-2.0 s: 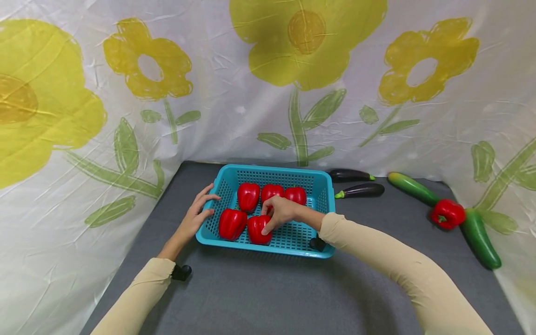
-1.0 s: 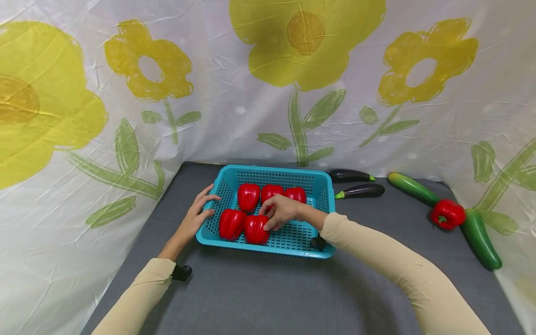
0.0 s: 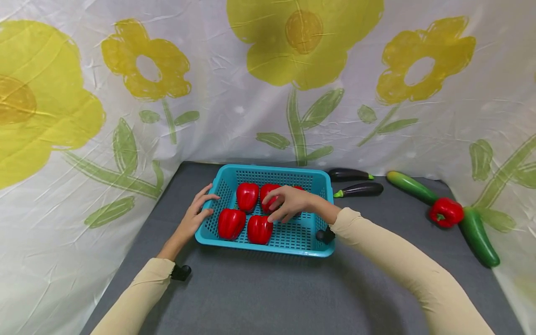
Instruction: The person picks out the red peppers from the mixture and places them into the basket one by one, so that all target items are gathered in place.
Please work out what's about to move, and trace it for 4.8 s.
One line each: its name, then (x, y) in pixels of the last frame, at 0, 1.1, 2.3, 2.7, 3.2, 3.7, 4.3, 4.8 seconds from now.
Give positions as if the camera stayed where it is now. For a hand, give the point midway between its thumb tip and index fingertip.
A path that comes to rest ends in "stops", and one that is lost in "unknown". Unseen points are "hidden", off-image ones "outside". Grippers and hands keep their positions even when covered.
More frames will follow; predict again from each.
right hand: (262, 210) (315, 195) (396, 216) (425, 216) (441, 206) (435, 199) (431, 203) (430, 202)

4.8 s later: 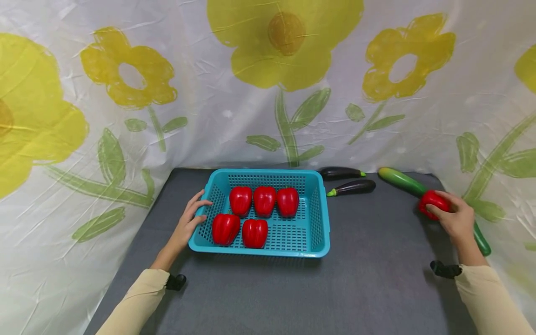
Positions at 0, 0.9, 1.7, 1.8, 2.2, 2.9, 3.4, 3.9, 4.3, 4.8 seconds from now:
red bell pepper: (434, 205) (415, 198) (407, 198) (405, 198) (401, 198) (381, 202) (371, 201) (356, 197) (345, 194) (329, 191)
right hand: (422, 197) (408, 195) (397, 193) (395, 194) (385, 196) (372, 199) (361, 195) (349, 192) (340, 190) (327, 186)

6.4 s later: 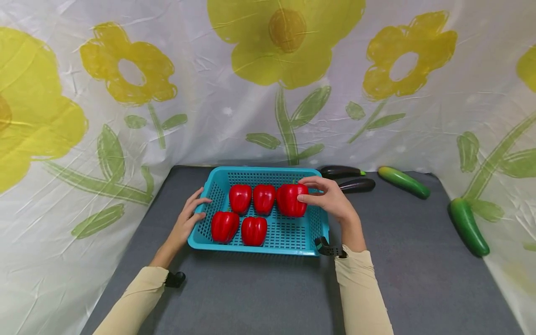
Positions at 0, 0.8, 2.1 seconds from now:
red bell pepper: (292, 200) (285, 210) (282, 227)
right hand: (294, 189) (283, 201) (276, 217)

